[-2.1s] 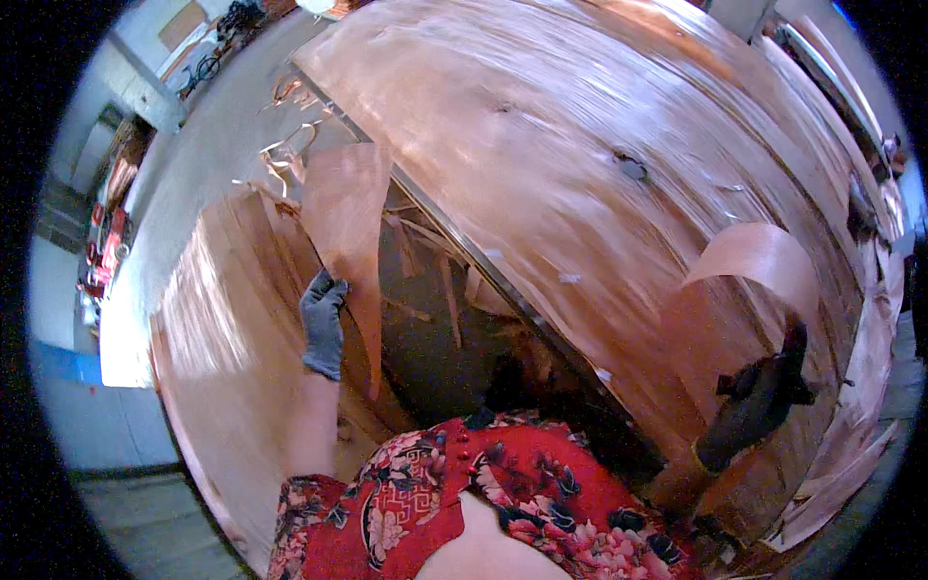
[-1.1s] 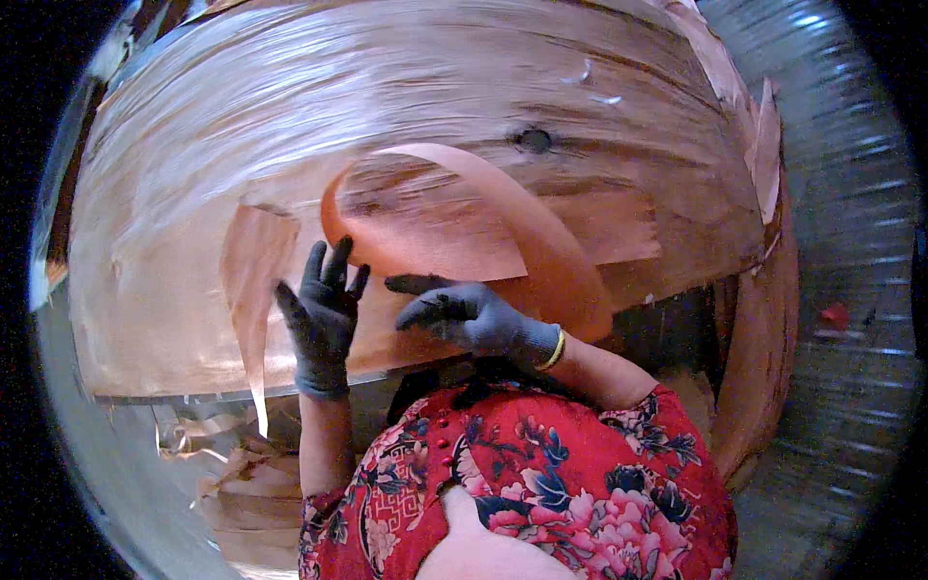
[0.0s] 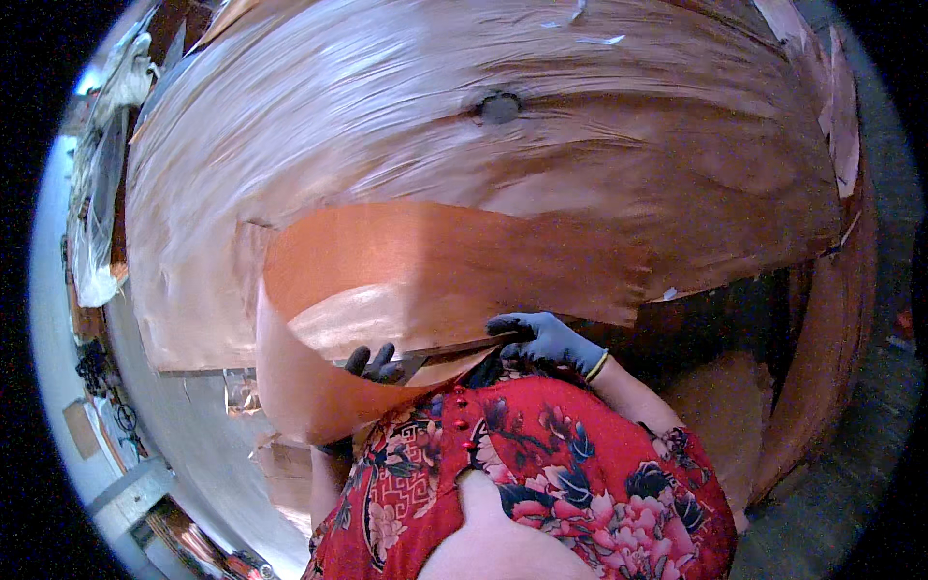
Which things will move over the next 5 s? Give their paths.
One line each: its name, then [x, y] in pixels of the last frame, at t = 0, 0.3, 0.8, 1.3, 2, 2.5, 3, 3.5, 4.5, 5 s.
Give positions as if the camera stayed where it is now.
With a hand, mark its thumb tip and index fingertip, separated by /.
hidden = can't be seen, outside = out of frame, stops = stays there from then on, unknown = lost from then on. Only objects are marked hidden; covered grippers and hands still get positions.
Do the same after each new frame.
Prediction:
long curled veneer strip: [297, 312] [274, 330] [222, 146] [313, 145] [263, 178] stops
black utility knife: hidden hidden [476, 316] [430, 310] [357, 320] [372, 337] [386, 297] [369, 305] [360, 316] [352, 321]
left hand: [344, 371]/[339, 358] [280, 380]/[277, 366] [159, 186]/[149, 187] [294, 213]/[255, 184] [349, 331]/[380, 310] [358, 341]/[384, 326] [392, 302]/[381, 268] [384, 321]/[353, 270] [376, 334]/[336, 286] [364, 325]/[323, 294]
right hand: [504, 355]/[492, 326] [485, 347]/[480, 330] [472, 304]/[461, 278] [433, 299]/[414, 273] [366, 308]/[348, 272] [365, 330]/[348, 306] [387, 300]/[395, 304] [372, 296]/[369, 296] [363, 307]/[364, 308] [354, 307]/[358, 327]

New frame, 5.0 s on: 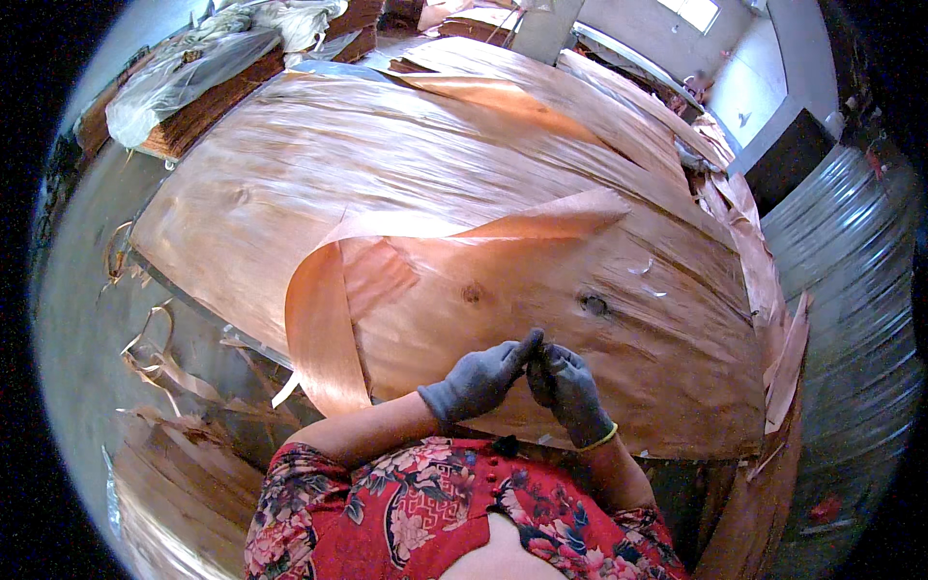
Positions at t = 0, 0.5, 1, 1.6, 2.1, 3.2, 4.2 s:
black utility knife: [529, 360] [521, 360] [517, 358] [513, 346] [477, 385] [459, 387] [450, 378]
small metal blade: hidden hidden hidden hidden [504, 353] [528, 329] [490, 367]
left hand: [514, 372]/[537, 329] [515, 379]/[525, 330] [507, 350]/[528, 325] [509, 363]/[519, 315] [498, 361]/[512, 356] [473, 382]/[475, 377] [460, 359]/[469, 369]
right hand: [548, 349]/[533, 365] [534, 345]/[540, 350] [531, 342]/[517, 360] [521, 335]/[531, 336] [506, 358]/[514, 353] [547, 319]/[542, 325] [499, 351]/[492, 352]

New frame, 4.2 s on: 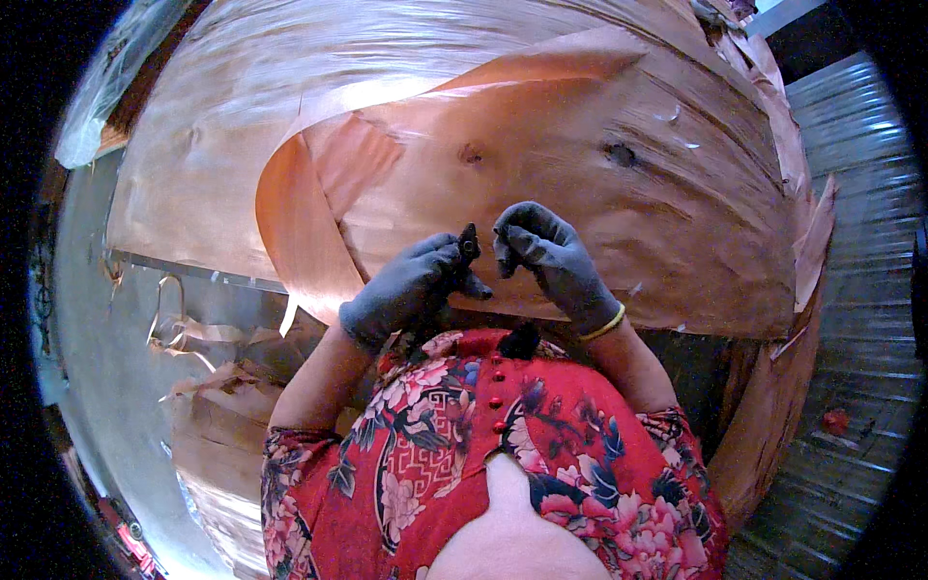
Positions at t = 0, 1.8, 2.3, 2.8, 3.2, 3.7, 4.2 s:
black utility knife: [455, 271] [450, 323] [437, 325] [419, 311] [428, 287] [434, 285] [447, 281]
small metal blade: [503, 252] [467, 299] [452, 293] [450, 287] [463, 259] [472, 256] [497, 237]
left hand: [463, 246]/[477, 254] [458, 304]/[469, 320] [435, 297]/[451, 319] [424, 282]/[442, 294] [457, 262]/[477, 248] [462, 261]/[468, 247] [459, 256]/[473, 237]
right hand: [512, 230]/[502, 231] [478, 288]/[472, 303] [461, 285]/[457, 302] [463, 277]/[453, 280] [476, 242]/[458, 244] [479, 247]/[445, 238] [514, 226]/[477, 231]

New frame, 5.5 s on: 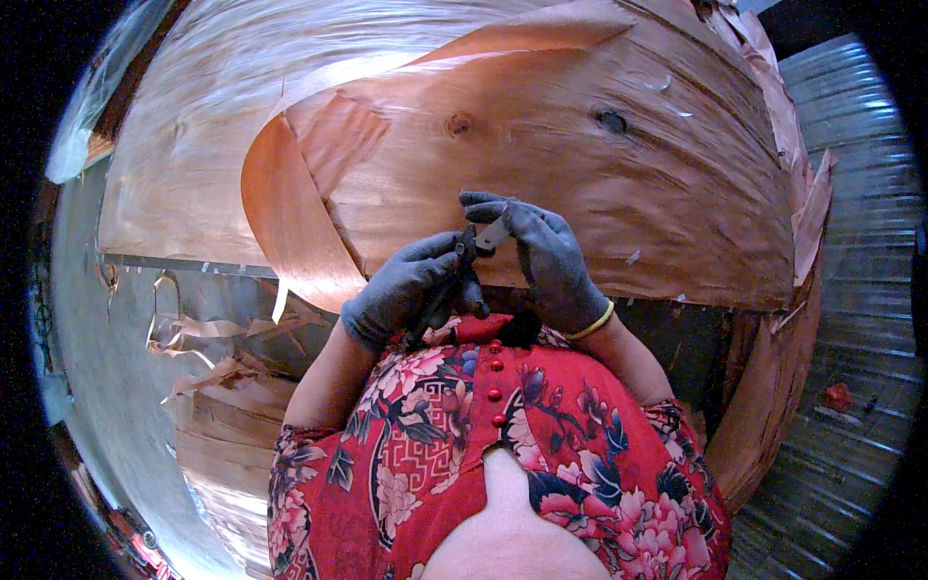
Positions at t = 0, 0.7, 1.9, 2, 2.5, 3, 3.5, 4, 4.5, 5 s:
long curled veneer strip: [336, 72] [336, 72] [336, 72] [336, 72] [336, 72] [336, 72] [336, 72] [336, 72] [336, 72] [430, 93]
black utility knife: [447, 283] [458, 267] [439, 252] [431, 249] [433, 257] [430, 240] [442, 234] [459, 220] [567, 251] [583, 222]
small metal blade: [493, 233] [477, 219] [449, 209] hidden hidden hidden hidden hidden hidden hidden
left hand: [459, 247]/[483, 244] [475, 261]/[493, 236] [455, 255]/[469, 222] [445, 249]/[456, 215] [443, 246]/[450, 221] [445, 259]/[456, 219] [450, 251]/[458, 224] [466, 241]/[448, 200] [462, 133]/[408, 77] [473, 98]/[479, 101]
right hand: [512, 208]/[477, 216] [486, 209]/[453, 221] [464, 208]/[457, 201] [470, 202]/[466, 187] [441, 243]/[436, 233] [427, 251]/[444, 234] [431, 258]/[452, 235] [450, 219]/[447, 216] [586, 204]/[570, 202] [623, 178]/[632, 150]

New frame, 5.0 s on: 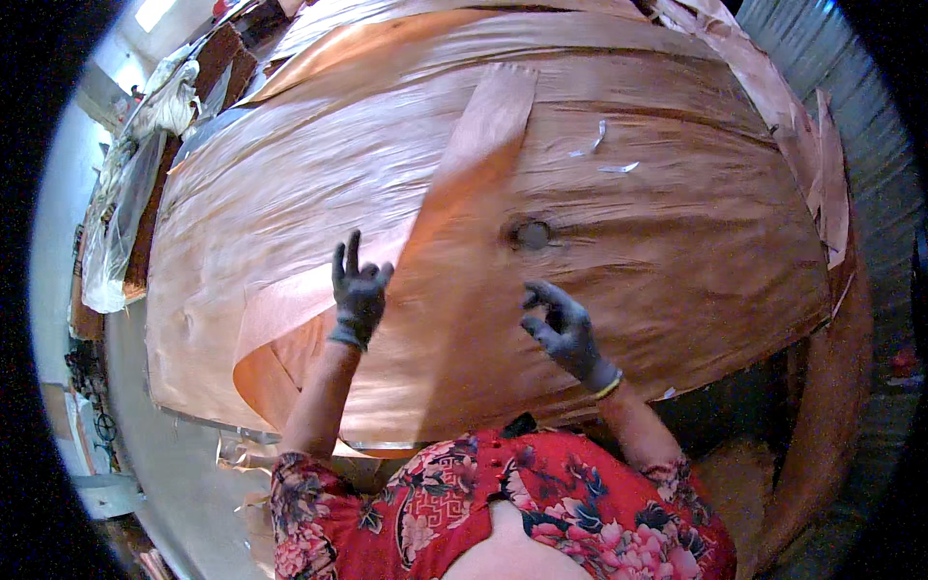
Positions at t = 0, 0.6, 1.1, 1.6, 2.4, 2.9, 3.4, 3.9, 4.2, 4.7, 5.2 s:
long curled veneer strip: [348, 275] [350, 358] [366, 335] [364, 265] [351, 284] [340, 280] [302, 270] stops
black utility knife: [513, 361] [527, 320] [585, 340] [567, 253] [551, 277] [561, 250] [557, 274] [515, 254] [488, 244] [514, 264] [540, 267]
left hand: [380, 271]/[389, 268] [347, 392]/[358, 374] [332, 359]/[331, 344] [312, 289]/[312, 271] [304, 322]/[297, 280] [482, 264]/[471, 233] [493, 260]/[476, 226] [456, 263]/[441, 223] [452, 259]/[439, 223] [447, 260]/[433, 223] [466, 269]/[400, 228]
right hand: [527, 318]/[530, 281] [493, 327]/[482, 313] [562, 335]/[555, 320] [551, 244]/[553, 238] [528, 270]/[533, 258] [539, 260]/[546, 244] [534, 252]/[536, 266] [503, 248]/[510, 252] [488, 244]/[494, 241] [521, 265]/[524, 262] [549, 266]/[546, 263]

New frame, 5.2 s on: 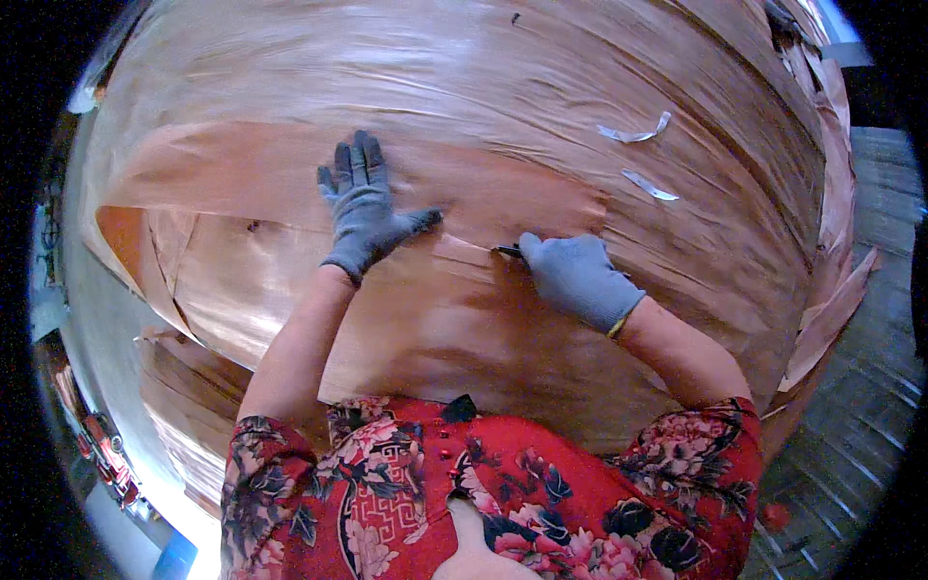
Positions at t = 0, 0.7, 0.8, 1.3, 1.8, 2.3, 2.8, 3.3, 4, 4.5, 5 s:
long curled veneer strip: [232, 167] [232, 167] [232, 167] [232, 167] [232, 167] [232, 167] [287, 145] [176, 178] [142, 209] stops
black utility knife: [529, 257] [502, 185] [488, 170] [533, 182] [584, 263] [559, 187] [581, 197] [576, 207] [566, 240] stops
small oval veneer patch: hidden hidden hidden hidden [514, 218] [523, 208] [537, 188] [528, 203] [489, 229] [496, 235] [502, 231]
short white tape strip: [650, 187] [650, 187] [650, 187] [650, 187] [650, 187] [650, 187] [650, 187] [650, 187] [650, 187] [672, 193] [609, 192]
left hand: [434, 216]/[365, 136] [450, 211]/[387, 130] [452, 207]/[387, 133] [450, 214]/[388, 134] [442, 208]/[384, 134] [476, 204]/[416, 127] [272, 171]/[289, 147] [243, 175]/[241, 107] [498, 271]/[520, 251] stops
right hand: [540, 261]/[539, 256] [505, 191]/[502, 182] [477, 180]/[476, 176] [527, 182]/[527, 178] [586, 276]/[594, 270] [534, 196]/[557, 186] [558, 207]/[583, 199] [550, 220]/[572, 205] [611, 218]/[635, 219] [684, 191]/[692, 195] [647, 186]/[645, 174]

